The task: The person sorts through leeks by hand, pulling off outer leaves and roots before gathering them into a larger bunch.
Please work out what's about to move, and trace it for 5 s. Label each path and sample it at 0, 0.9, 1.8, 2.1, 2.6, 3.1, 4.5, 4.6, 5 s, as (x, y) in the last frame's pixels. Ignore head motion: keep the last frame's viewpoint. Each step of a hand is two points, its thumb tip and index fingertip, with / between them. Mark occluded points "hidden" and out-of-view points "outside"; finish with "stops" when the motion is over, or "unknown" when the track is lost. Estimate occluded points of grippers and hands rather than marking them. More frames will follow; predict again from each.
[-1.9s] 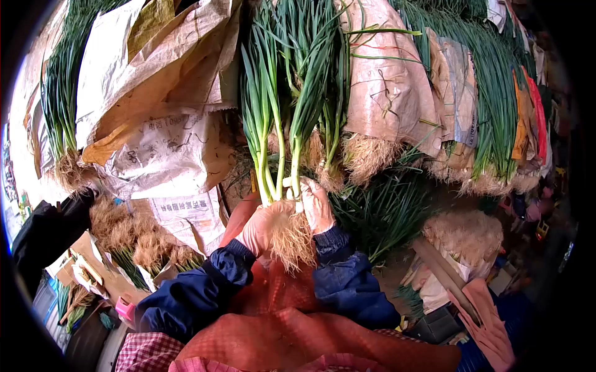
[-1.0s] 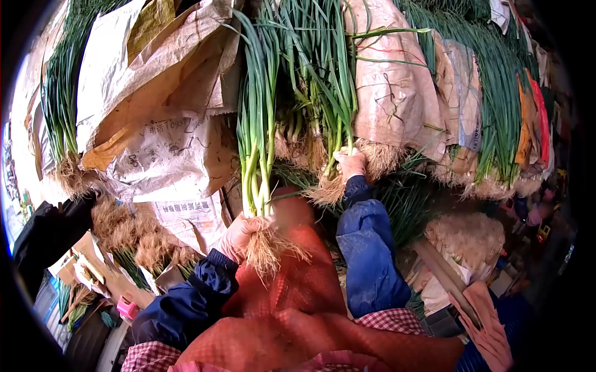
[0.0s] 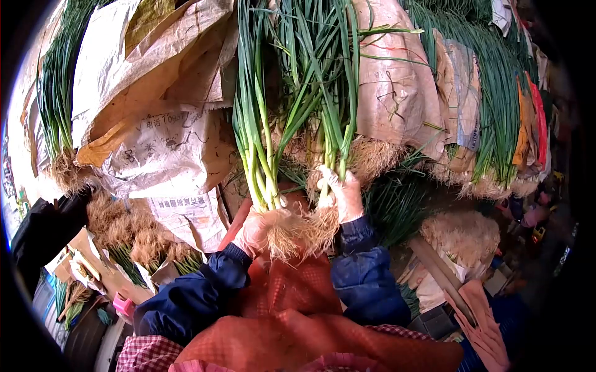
bunch of leeks: (263, 139) (278, 131) (262, 133) (265, 139) (121, 184) (268, 119) (251, 124) (253, 123) (279, 125)
small cluster of leeks: (339, 126) (322, 128) (315, 109) (302, 120) (418, 70) (390, 219) hidden hidden hidden
leek with roots: hidden hidden hidden hidden hidden hidden (340, 75) (343, 81) (326, 111)
left hand: (283, 216)/(286, 202) (295, 218)/(295, 203) (259, 227)/(270, 214) (252, 245)/(267, 232) (148, 301)/(152, 279) (266, 222)/(273, 210) (269, 213)/(276, 196) (273, 213)/(279, 197) (289, 208)/(298, 195)
right hand: (328, 172)/(324, 172) (304, 191)/(307, 190) (294, 184)/(290, 179) (269, 187)/(264, 191) (412, 122)/(414, 123) (369, 244)/(368, 246) (366, 147)/(362, 144) (358, 162)/(354, 158) (329, 147)/(327, 125)

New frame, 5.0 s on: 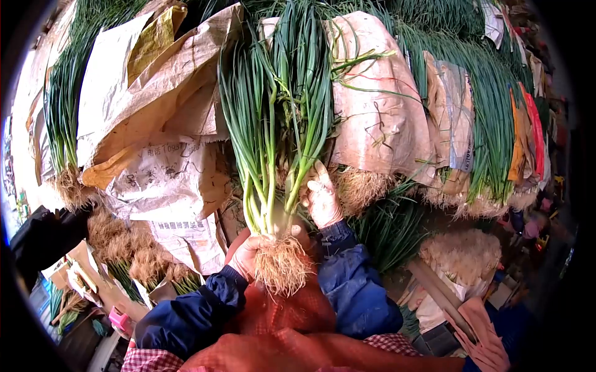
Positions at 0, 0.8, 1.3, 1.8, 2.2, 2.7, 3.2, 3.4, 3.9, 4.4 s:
bunch of leeks: (265, 163) (264, 173) (264, 171) (267, 176) (265, 172) (255, 172) (251, 172) (264, 173) (268, 180) (254, 173)
leek with roots: (309, 149) (300, 160) hidden hidden hidden hidden hidden hidden hidden hidden
leek with roots: hidden hidden hidden hidden hidden (314, 126) (293, 156) (306, 163) hidden hidden
left hand: (274, 239)/(283, 227) (260, 244)/(271, 237) (263, 247)/(277, 230) (276, 252)/(277, 240) (258, 252)/(267, 242) (244, 257)/(256, 246) (261, 250)/(266, 233) (272, 244)/(278, 227) (280, 253)/(284, 240) (260, 250)/(267, 234)
right hand: (312, 182)/(312, 160) (295, 207)/(293, 177) (323, 204)/(330, 180) (297, 213)/(297, 215) (329, 249)/(323, 240) (305, 185)/(307, 183) (286, 223)/(276, 219) (304, 214)/(298, 212) (287, 198)/(301, 198) (340, 290)/(350, 274)

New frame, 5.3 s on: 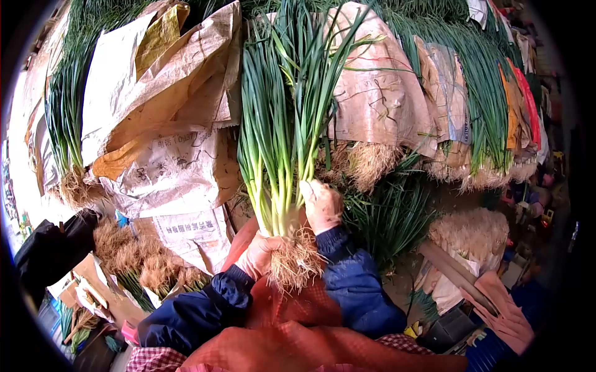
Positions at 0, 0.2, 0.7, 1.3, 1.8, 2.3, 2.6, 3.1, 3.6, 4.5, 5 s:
bunch of leeks: (277, 163) (280, 164) (282, 162) (286, 163) (188, 144) (237, 128) (270, 135) (279, 144) (284, 147) (236, 148) (252, 141)
leek with roots: hidden hidden hidden hidden (309, 88) (323, 74) (310, 105) (325, 126) (320, 134) hidden hidden
left hand: (287, 242)/(290, 225) (291, 238)/(296, 222) (282, 239)/(292, 227) (286, 249)/(293, 238) (213, 252)/(225, 219) (261, 218)/(265, 195) (292, 220)/(297, 200) (298, 221)/(298, 206) (295, 224)/(302, 210) (250, 239)/(258, 212) (266, 227)/(271, 208)
right hand: (303, 184)/(307, 188) (318, 201)/(313, 191) (320, 171)/(331, 146) (339, 254)/(338, 254) (354, 232)/(355, 222) (330, 130)/(328, 128) (303, 163)/(297, 170) (317, 163)/(318, 162) (321, 197)/(321, 203) (327, 179)/(324, 165) (361, 133)/(356, 132)

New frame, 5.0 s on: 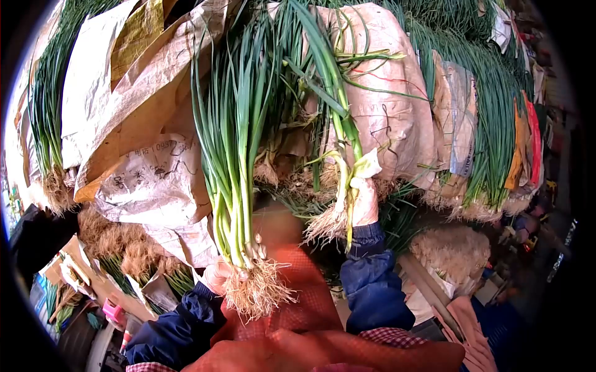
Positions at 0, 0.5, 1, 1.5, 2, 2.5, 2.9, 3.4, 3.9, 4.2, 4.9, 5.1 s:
bunch of leeks: (231, 172) (250, 182) (231, 191) (233, 195) (249, 194) (242, 189) (237, 194) (242, 190) (242, 190) (244, 194) hidden hidden
thick leek with loose sheath: (348, 130) (292, 179) (318, 185) (335, 204) (290, 199) (302, 181) (332, 216) (287, 213) (339, 206) (303, 206) (405, 254) (384, 251)
left hand: (240, 270)/(247, 247) (255, 267)/(267, 236) (236, 263)/(249, 246) (237, 273)/(251, 245) (262, 269)/(267, 251) (249, 273)/(256, 248) (248, 266)/(255, 244) (243, 267)/(254, 255) (230, 266)/(244, 256) (240, 271)/(253, 266) unknown
right hand: (356, 175)/(350, 171) (290, 221)/(287, 211) (311, 213)/(304, 212) (331, 246)/(324, 229) (275, 224)/(283, 211) (281, 193)/(283, 187) (337, 263)/(325, 256) (269, 241)/(270, 237) (329, 227)/(313, 220) (290, 230)/(281, 216) (355, 284)/(364, 285) (299, 220)/(301, 218)

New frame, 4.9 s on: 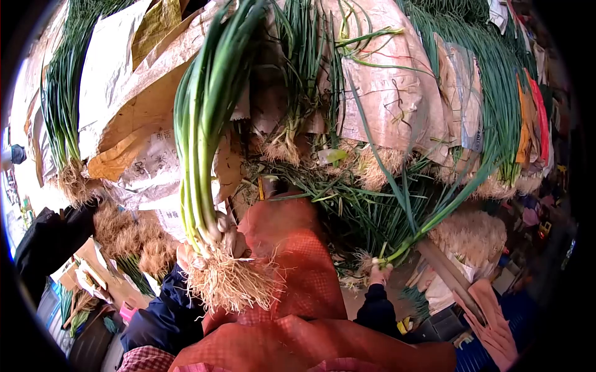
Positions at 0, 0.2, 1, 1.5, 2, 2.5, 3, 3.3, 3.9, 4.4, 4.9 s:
bunch of leeks: hidden hidden (257, 142) (259, 150) (270, 148) (272, 154) (271, 157) (270, 157) (248, 172) (221, 166) (247, 161)
thick leek with loose sheath: (426, 226) (407, 218) hidden hidden hidden hidden hidden hidden hidden hidden hidden
thin leek: hidden hidden (302, 132) (301, 142) (306, 142) (345, 136) (337, 160) (384, 158) (372, 85) (402, 219) hidden
pair of thin leeks: hidden hidden hidden hidden hidden hidden hidden hidden hidden (302, 104) (332, 134)
right hand: (379, 261)/(388, 264) (323, 192)/(323, 191) (307, 197)/(309, 195) (314, 184)/(310, 170) (291, 182)/(301, 184) (342, 164)/(345, 166) (340, 212)/(335, 212) (394, 219)/(389, 216) (398, 107)/(380, 107) (353, 244)/(360, 240) (329, 176)/(323, 180)

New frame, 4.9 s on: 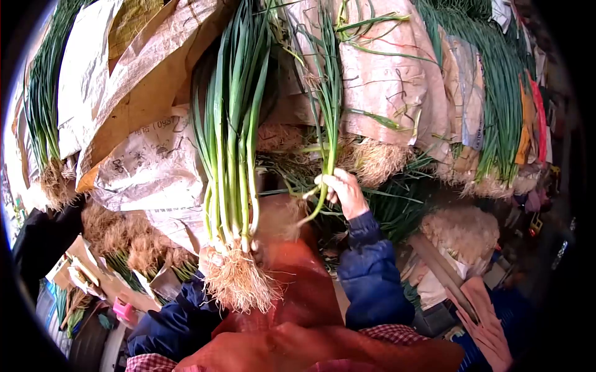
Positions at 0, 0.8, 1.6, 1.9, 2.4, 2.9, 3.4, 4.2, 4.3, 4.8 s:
bunch of leeks: (231, 158) (263, 156) (255, 155) (261, 161) (251, 165) (250, 171) (218, 180) (234, 166) (229, 178) (211, 178)
pair of thin leeks: (332, 130) (343, 133) (388, 138) (343, 165) (368, 141) (319, 118) (424, 250) (414, 266) stops
left hand: (227, 241)/(241, 237) (257, 230)/(272, 225) (257, 236)/(272, 230) (255, 238)/(271, 232) (248, 239)/(265, 232) (241, 251)/(257, 243) (225, 276)/(240, 265) (242, 240)/(244, 231) (226, 238)/(239, 233) (199, 237)/(215, 220)
right hand: (324, 175)/(318, 179) (312, 160)/(314, 154) (353, 179)/(351, 172) (310, 196)/(299, 184) (332, 185)/(332, 179) (290, 148)/(293, 142) (379, 257)/(396, 249) (214, 274)/(224, 244) (216, 299)/(230, 250) (269, 234)/(271, 208)

